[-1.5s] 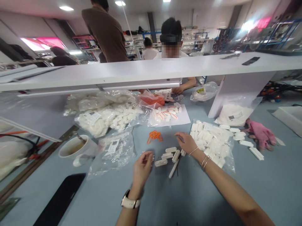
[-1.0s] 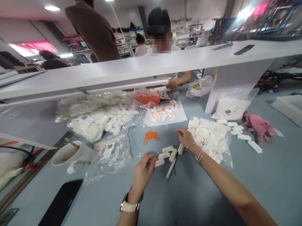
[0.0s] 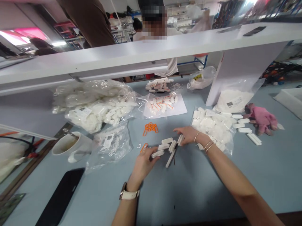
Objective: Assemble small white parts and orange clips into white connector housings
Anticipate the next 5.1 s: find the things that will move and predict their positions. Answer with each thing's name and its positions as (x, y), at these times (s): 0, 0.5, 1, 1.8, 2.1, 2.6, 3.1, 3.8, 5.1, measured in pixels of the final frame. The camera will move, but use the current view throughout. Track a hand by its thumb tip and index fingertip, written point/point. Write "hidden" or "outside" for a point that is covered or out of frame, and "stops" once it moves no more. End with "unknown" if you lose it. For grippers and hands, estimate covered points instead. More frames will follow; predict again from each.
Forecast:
white-handled pick tool: (170, 159) (170, 159) (170, 159) (171, 160) (172, 162) (177, 138) (176, 128) (167, 131) (183, 129)
white connector housing: (158, 154) (159, 154) (160, 154) (160, 155) (160, 155) (160, 155) (160, 155) (163, 146) (166, 144)
white connector housing: (180, 139) (175, 137) (164, 137) (148, 145) (147, 145) (155, 159) (149, 149) (147, 144) (166, 177)
left hand: (158, 155)/(158, 150) (159, 155)/(159, 149) (162, 157)/(161, 150) (149, 148)/(147, 146) (147, 147)/(146, 145) (152, 158)/(153, 159) (146, 150)/(147, 149) (147, 147)/(145, 145) (163, 151)/(165, 143)
right hand: (182, 146)/(173, 132) (179, 138)/(172, 135) (168, 138)/(165, 139) (175, 159)/(170, 158) (176, 158)/(173, 159) (175, 143)/(178, 139) (169, 129)/(171, 129) (165, 151)/(164, 140) (178, 128)/(174, 125)

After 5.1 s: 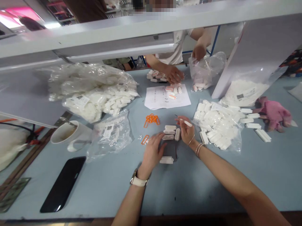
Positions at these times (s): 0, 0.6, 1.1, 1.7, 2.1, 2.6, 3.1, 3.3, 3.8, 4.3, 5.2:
white-handled pick tool: (186, 122) (178, 128) (181, 126) (184, 125) (185, 124) (185, 126) (186, 129) (180, 148) (181, 144) (185, 136) (183, 137)
white connector housing: (168, 137) (172, 153) (176, 156) (171, 144) (172, 143) (173, 144) (173, 143) (171, 143) (166, 143) (162, 143) (162, 143)
left hand: (164, 144)/(167, 136) (161, 149)/(169, 145) (168, 159)/(174, 153) (167, 147)/(170, 144) (171, 146)/(171, 140) (172, 146)/(173, 140) (172, 146)/(173, 139) (173, 147)/(174, 140) (164, 147)/(168, 140) (162, 146)/(162, 144) (161, 146)/(162, 144)
right hand: (182, 120)/(178, 118) (172, 129)/(172, 125) (178, 122)/(175, 121) (179, 122)/(175, 120) (179, 122)/(176, 120) (179, 123)/(175, 120) (178, 125)/(173, 123) (172, 141)/(165, 138) (174, 142)/(168, 135) (176, 137)/(174, 143) (173, 138)/(173, 143)

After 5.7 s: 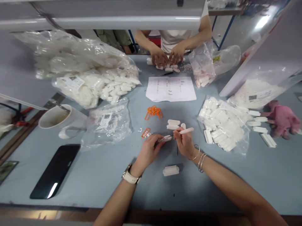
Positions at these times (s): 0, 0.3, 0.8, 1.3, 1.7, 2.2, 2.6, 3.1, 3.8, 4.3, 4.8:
white-handled pick tool: (185, 131) (181, 134) (185, 135) (181, 134) (185, 137) (179, 136) (184, 137) (177, 142) (184, 140) (179, 141) (180, 139)
right hand: (176, 132)/(175, 137) (173, 134)/(172, 137) (175, 135)/(173, 139) (171, 134)/(171, 137) (175, 136)/(172, 139) (170, 135)/(169, 138) (173, 136)/(171, 139) (168, 140)/(167, 141) (172, 138)/(170, 141) (169, 140)/(168, 141) (170, 138)/(169, 141)

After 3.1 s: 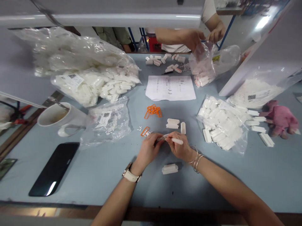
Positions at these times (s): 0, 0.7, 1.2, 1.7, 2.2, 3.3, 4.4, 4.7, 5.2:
white-handled pick tool: (176, 141) (183, 139) (178, 140) (179, 138) (182, 139) (176, 140) (180, 137) (177, 135) (181, 137)

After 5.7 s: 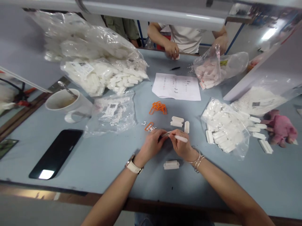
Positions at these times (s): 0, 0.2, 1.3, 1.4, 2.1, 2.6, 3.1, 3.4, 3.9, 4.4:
white-handled pick tool: (180, 138) (178, 129) (179, 127) (184, 129) (178, 129) (184, 131) (183, 131) (181, 134) (182, 131) (186, 130)
right hand: (170, 135)/(169, 137) (169, 129)/(169, 132) (170, 128)/(169, 132) (173, 129)/(171, 133) (168, 129)/(167, 133) (173, 130)/(171, 134) (172, 130)/(170, 134) (170, 131)/(169, 135) (172, 130)/(171, 134) (175, 129)/(173, 134)

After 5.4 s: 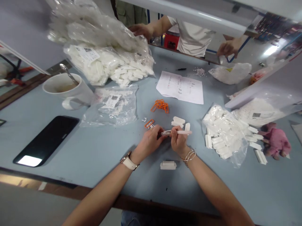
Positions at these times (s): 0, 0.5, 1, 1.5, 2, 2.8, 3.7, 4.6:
white-handled pick tool: (183, 132) (184, 130) (187, 130) (184, 129) (176, 131) (181, 131) (182, 133) (184, 133)

